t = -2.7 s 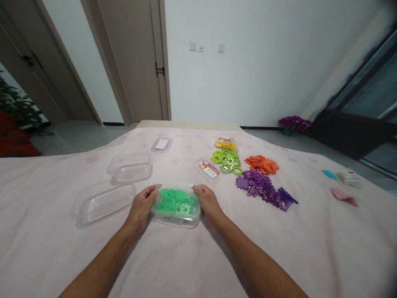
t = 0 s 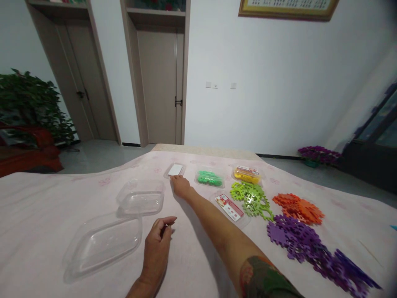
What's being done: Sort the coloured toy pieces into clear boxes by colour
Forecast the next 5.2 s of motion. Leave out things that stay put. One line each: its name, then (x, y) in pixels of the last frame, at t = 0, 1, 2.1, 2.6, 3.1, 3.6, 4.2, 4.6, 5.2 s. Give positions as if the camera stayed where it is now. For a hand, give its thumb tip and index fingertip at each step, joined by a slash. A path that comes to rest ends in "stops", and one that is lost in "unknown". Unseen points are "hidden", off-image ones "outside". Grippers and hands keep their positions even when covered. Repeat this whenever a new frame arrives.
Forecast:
clear plastic box: (107, 243) (110, 248) (207, 251) (219, 260) (224, 262) (223, 264) (226, 265) stops
bunch of purple toy pieces: (304, 244) (304, 244) (281, 235) (273, 238) (266, 233) (230, 262) (230, 262) (236, 264) (234, 270)
small bunch of purple toy pieces: hidden hidden hidden hidden hidden (296, 247) (268, 236) (262, 236) (264, 230)
left hand: (171, 225)/(174, 220) (128, 253)/(131, 257) (199, 229)/(191, 214) (204, 238)/(197, 221) (205, 244)/(206, 227) (206, 240)/(207, 226) (215, 269)/(213, 248) (227, 260)/(232, 243) (223, 258)/(224, 253)
right hand: (176, 184)/(172, 179) (200, 236)/(192, 237) (290, 252)/(291, 228) (289, 255)/(283, 233) (275, 252)/(268, 225) (249, 247)/(242, 229) (272, 250)/(272, 224) (264, 250)/(266, 229) (266, 240)/(264, 223)

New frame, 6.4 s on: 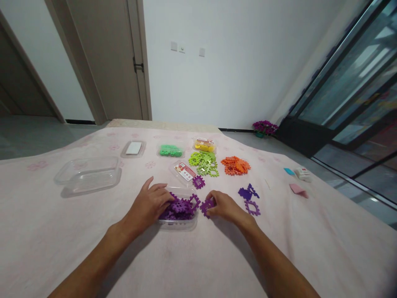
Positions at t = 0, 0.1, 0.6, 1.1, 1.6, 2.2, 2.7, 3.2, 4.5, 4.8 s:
bunch of purple toy pieces: (178, 209) (178, 208) (177, 205) (177, 205) (179, 206) (185, 206) (184, 202) (173, 205) stops
purple lattice toy piece: (207, 206) (211, 197) (200, 182) hidden hidden hidden hidden hidden hidden hidden
purple square frame piece: (233, 211) (233, 211) (233, 211) (233, 211) (233, 211) (233, 211) (233, 211) (233, 211) (193, 202) (165, 240)
dark violet toy piece: (249, 193) (249, 193) (249, 193) (249, 193) (249, 193) (249, 193) (249, 193) hidden (194, 194) (171, 212)
left hand: (168, 202)/(174, 202) (168, 203)/(176, 201) (162, 196)/(167, 184) (159, 195)/(165, 190) (165, 200)/(171, 197) (182, 220)/(190, 203) (177, 222)/(186, 199) (160, 191)/(159, 182) (160, 194)/(160, 186) (163, 201)/(166, 188)
right hand: (209, 212)/(208, 202) (210, 201)/(210, 199) (201, 187)/(201, 182) (193, 189)/(194, 182) (204, 195)/(197, 183) (230, 194)/(227, 184) (250, 216)/(249, 200) unknown

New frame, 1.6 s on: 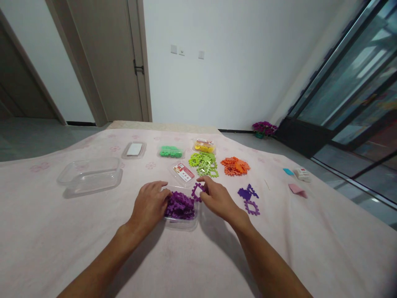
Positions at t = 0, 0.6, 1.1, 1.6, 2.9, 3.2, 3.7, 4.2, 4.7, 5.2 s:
bunch of purple toy pieces: (179, 206) (185, 206) (186, 202) (171, 205) stops
purple square frame piece: (231, 212) (231, 212) (231, 212) (231, 212) (192, 201) (166, 239) (153, 240) (153, 249) (164, 218) hidden
dark violet toy piece: (247, 193) (247, 193) (247, 193) hidden (193, 194) (171, 212) (168, 210) (168, 210) hidden hidden
left hand: (165, 200)/(171, 198) (182, 220)/(190, 203) (177, 221)/(186, 199) (161, 192)/(159, 182) (160, 195)/(160, 187) (163, 201)/(166, 188) (166, 201)/(170, 198) (162, 207)/(164, 205) (160, 202)/(161, 201) (164, 208)/(170, 194)
right hand: (204, 195)/(197, 183) (229, 194)/(227, 184) (249, 216)/(248, 200) unknown

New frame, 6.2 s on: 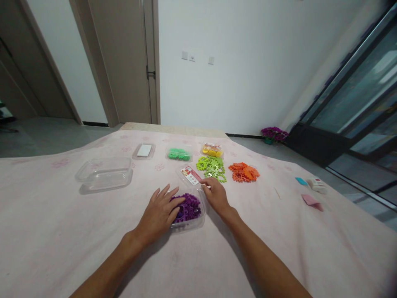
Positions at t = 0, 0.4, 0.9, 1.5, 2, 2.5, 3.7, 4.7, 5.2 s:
clear plastic box: (184, 212) (177, 209) (176, 211) stops
clear lid with red and white label: (192, 176) (191, 176) (191, 176) (175, 196) (177, 199) (175, 203) stops
bunch of purple toy pieces: (187, 208) (187, 208) (187, 208) (187, 208) (176, 216) stops
left hand: (177, 207)/(185, 199) (170, 203)/(176, 192) (181, 219)/(186, 196) (150, 188)/(156, 182) (156, 203)/(159, 188) (158, 198)/(159, 185) (160, 198)/(159, 187) (164, 198)/(161, 185) (161, 190)/(163, 187)
right hand: (203, 186)/(200, 184) (191, 192)/(193, 190) (203, 172)/(202, 177) (200, 211)/(195, 209) (196, 199)/(194, 186) (193, 201)/(187, 187) (191, 199)/(187, 187) (190, 198)/(190, 187) (196, 192)/(192, 195)

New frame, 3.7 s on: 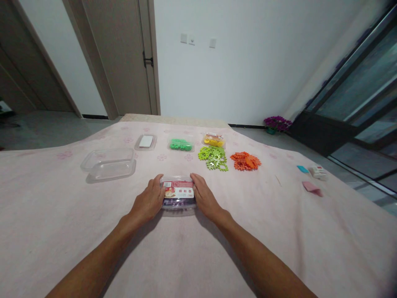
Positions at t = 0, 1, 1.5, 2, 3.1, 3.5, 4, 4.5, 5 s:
clear lid with red and white label: (179, 190) (178, 191) (178, 190) (193, 174) (201, 171) (200, 170) (199, 171) (200, 172) (196, 173)
bunch of purple toy pieces: (179, 203) (177, 203) (178, 201) (183, 193) stops
dark violet toy piece: hidden hidden hidden hidden (169, 194) (153, 184) (145, 189) (135, 194) (135, 194)
left hand: (164, 186)/(163, 176) (168, 186)/(165, 174) (165, 178)/(167, 175) (176, 193)/(178, 184) (168, 194)/(180, 183) (154, 178)/(158, 175) (161, 188)/(162, 186) (155, 180)/(151, 182) (169, 190)/(172, 190)
right hand: (194, 186)/(190, 175) (193, 186)/(193, 175) (198, 180)/(195, 183) (205, 176)/(202, 176) (207, 176)/(207, 178) (207, 177)/(206, 179) (207, 176)/(206, 179) (208, 176)/(207, 179) (209, 175)/(208, 171)

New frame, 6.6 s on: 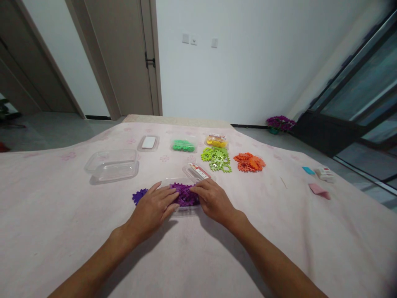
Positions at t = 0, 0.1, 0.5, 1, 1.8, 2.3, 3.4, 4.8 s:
bunch of purple toy pieces: (185, 195) (184, 194) (184, 193) (180, 193) (174, 198) (172, 199) (192, 194) (184, 194)
left hand: (177, 206)/(181, 195) (179, 212)/(183, 197) (176, 212)/(183, 201) (168, 196)/(174, 190) (158, 176)/(160, 175) unknown
right hand: (199, 195)/(188, 192) (198, 198)/(187, 192) (191, 199)/(187, 189) (192, 194)/(184, 190) (182, 198)/(177, 193) (180, 198)/(173, 189) (213, 181)/(208, 175) (188, 197)/(188, 187)

